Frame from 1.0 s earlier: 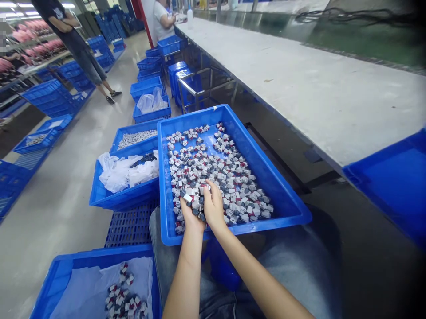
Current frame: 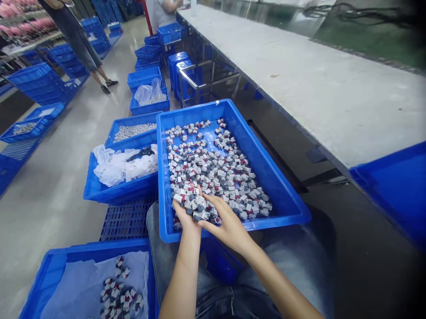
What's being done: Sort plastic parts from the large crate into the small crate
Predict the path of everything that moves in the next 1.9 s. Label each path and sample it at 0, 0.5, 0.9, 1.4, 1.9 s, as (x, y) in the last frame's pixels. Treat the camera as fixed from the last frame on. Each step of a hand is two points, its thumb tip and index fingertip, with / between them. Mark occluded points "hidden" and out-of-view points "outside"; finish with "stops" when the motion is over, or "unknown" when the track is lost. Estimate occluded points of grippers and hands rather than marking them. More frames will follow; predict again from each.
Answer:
handful of white, grey and red plastic parts: (196, 204) (194, 203) (199, 200) (216, 201) (208, 200)
left hand: (179, 192)/(187, 182) (178, 195)/(188, 184) (183, 191)/(193, 185) (223, 211)/(217, 191) (211, 209)/(198, 194)
right hand: (202, 220)/(203, 195) (201, 216)/(200, 198) (203, 212)/(204, 200) (217, 195)/(216, 188) (215, 199)/(219, 200)

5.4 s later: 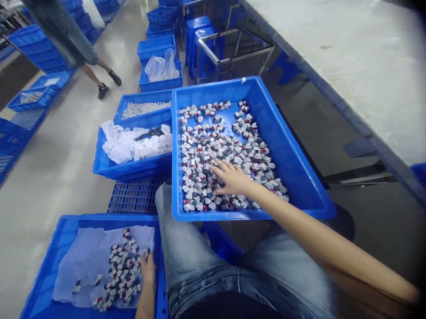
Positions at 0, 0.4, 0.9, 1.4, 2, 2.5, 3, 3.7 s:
handful of white, grey and red plastic parts: hidden hidden hidden (218, 179) (219, 183) (225, 178) (230, 176) (224, 185)
right hand: (216, 190)/(211, 166) (215, 188)/(215, 175) (214, 202)/(208, 177) (216, 183)/(215, 180) (223, 196)/(218, 187) (248, 190)/(243, 182) (239, 183)/(229, 167) (237, 182)/(232, 186)

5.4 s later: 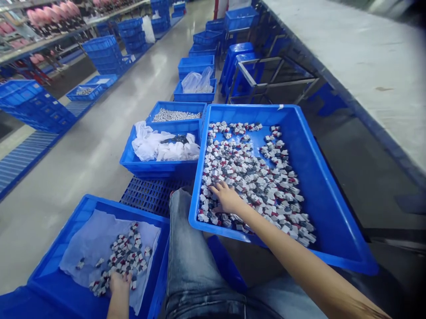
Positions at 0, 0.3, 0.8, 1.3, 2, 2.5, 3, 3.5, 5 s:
handful of white, grey and red plastic parts: hidden (218, 198) (250, 215) (253, 209) (242, 213) (162, 233) hidden hidden hidden
right hand: (216, 211)/(210, 189) (220, 209)/(217, 199) (262, 203)/(250, 203) (280, 203)/(263, 212) (259, 202)/(247, 221) (196, 233)/(195, 214) (223, 226)/(206, 196) (215, 218)/(209, 204) (275, 184)/(254, 195)

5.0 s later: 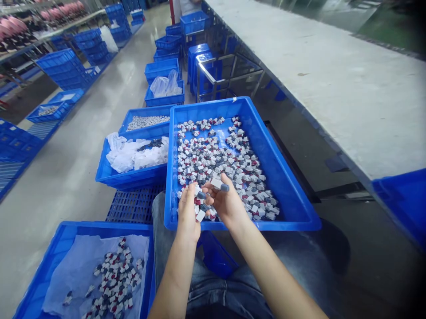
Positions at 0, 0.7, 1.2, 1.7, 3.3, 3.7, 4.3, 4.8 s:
handful of white, grey and red plastic parts: (205, 197) (201, 196) (206, 196) (199, 201) (95, 295) hidden hidden hidden
left hand: (193, 183)/(197, 183) (189, 186)/(192, 185) (191, 187)/(194, 188) (173, 190)/(179, 193) (83, 300)/(96, 288) (109, 251)/(124, 236) (229, 199)/(222, 194) (218, 195)/(213, 183)
right hand: (221, 171)/(207, 184) (198, 192)/(196, 184) (221, 179)/(220, 186) (220, 183)/(217, 189) (90, 282)/(95, 277) (116, 252)/(118, 244) unknown

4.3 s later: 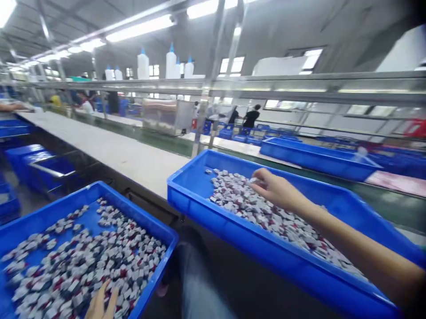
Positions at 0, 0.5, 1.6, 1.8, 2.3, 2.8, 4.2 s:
handful of white, grey and red plastic parts: hidden hidden (69, 263) (67, 269) (66, 285) (69, 298) outside
left hand: (115, 284)/(111, 284) (104, 292)/(93, 284) (62, 258)/(72, 253) (50, 276)/(66, 261) (36, 305)/(50, 284) (38, 309)/(52, 283) outside
right hand: (249, 189)/(251, 183) (227, 208)/(220, 195) (70, 245)/(65, 247) (72, 255)/(69, 245) (74, 277)/(73, 256) (80, 273)/(83, 260) outside/(64, 300)

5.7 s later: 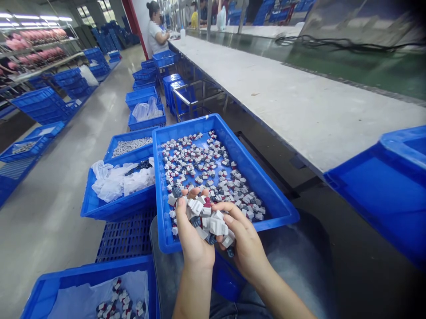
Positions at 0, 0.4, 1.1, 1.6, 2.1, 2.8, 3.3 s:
handful of white, grey and red plastic parts: (208, 220) (208, 224) (191, 218) (192, 221) (195, 217) (194, 218) (191, 218)
left hand: (180, 198)/(185, 193) (177, 198)/(181, 192) (172, 200)/(178, 195) (172, 201)/(180, 197) (174, 200)/(182, 196) (172, 207)/(180, 201) (174, 206)/(178, 201)
right hand: (220, 214)/(214, 210) (229, 210)/(218, 214) (200, 208)/(198, 206) (195, 209)/(199, 214) (202, 204)/(204, 209) (208, 210)/(205, 206) (198, 215)/(204, 210)

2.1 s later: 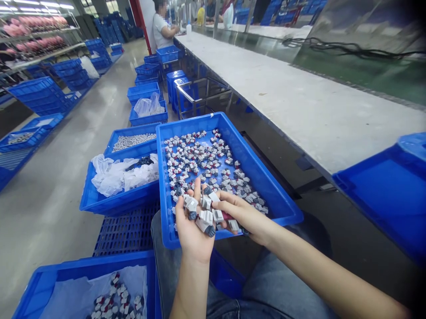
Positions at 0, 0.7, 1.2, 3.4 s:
left hand: (183, 196)/(193, 192) (182, 202)/(190, 197) (182, 202)/(188, 197) (162, 212)/(159, 202)
right hand: (213, 201)/(215, 206) (218, 207)/(215, 203) (209, 211)/(213, 207) unknown

